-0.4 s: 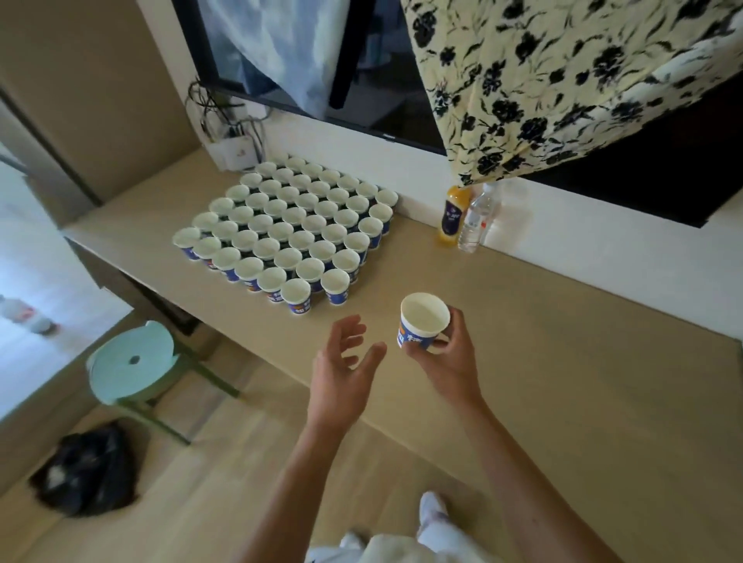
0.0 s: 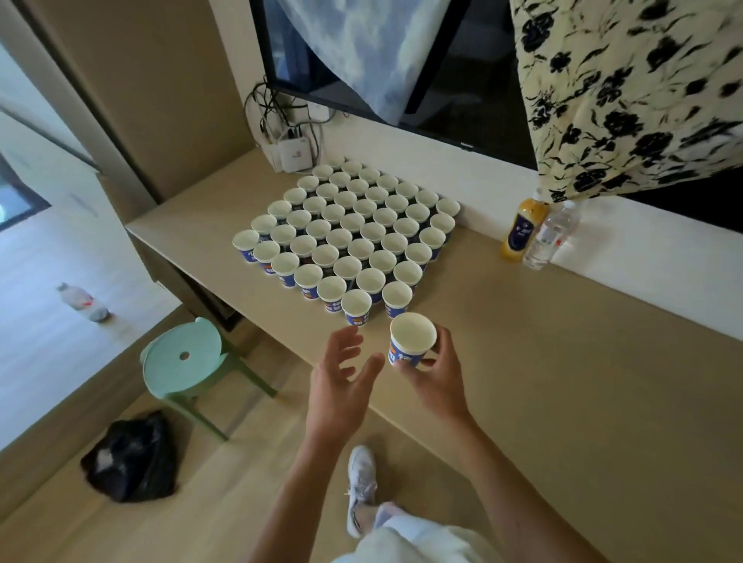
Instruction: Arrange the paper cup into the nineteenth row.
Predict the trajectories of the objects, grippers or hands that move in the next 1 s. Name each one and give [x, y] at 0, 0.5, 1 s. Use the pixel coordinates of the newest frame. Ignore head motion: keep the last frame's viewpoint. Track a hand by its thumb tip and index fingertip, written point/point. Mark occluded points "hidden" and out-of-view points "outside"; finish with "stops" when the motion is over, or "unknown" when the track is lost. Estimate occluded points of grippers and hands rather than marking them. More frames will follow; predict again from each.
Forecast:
blue and white paper cup: [411, 339] [388, 315] [387, 329]
left hand: [383, 354]/[361, 331] [356, 278]/[346, 263] [348, 262]/[345, 248]
right hand: [395, 362]/[417, 330] [370, 329]/[395, 312] [371, 341]/[397, 327]

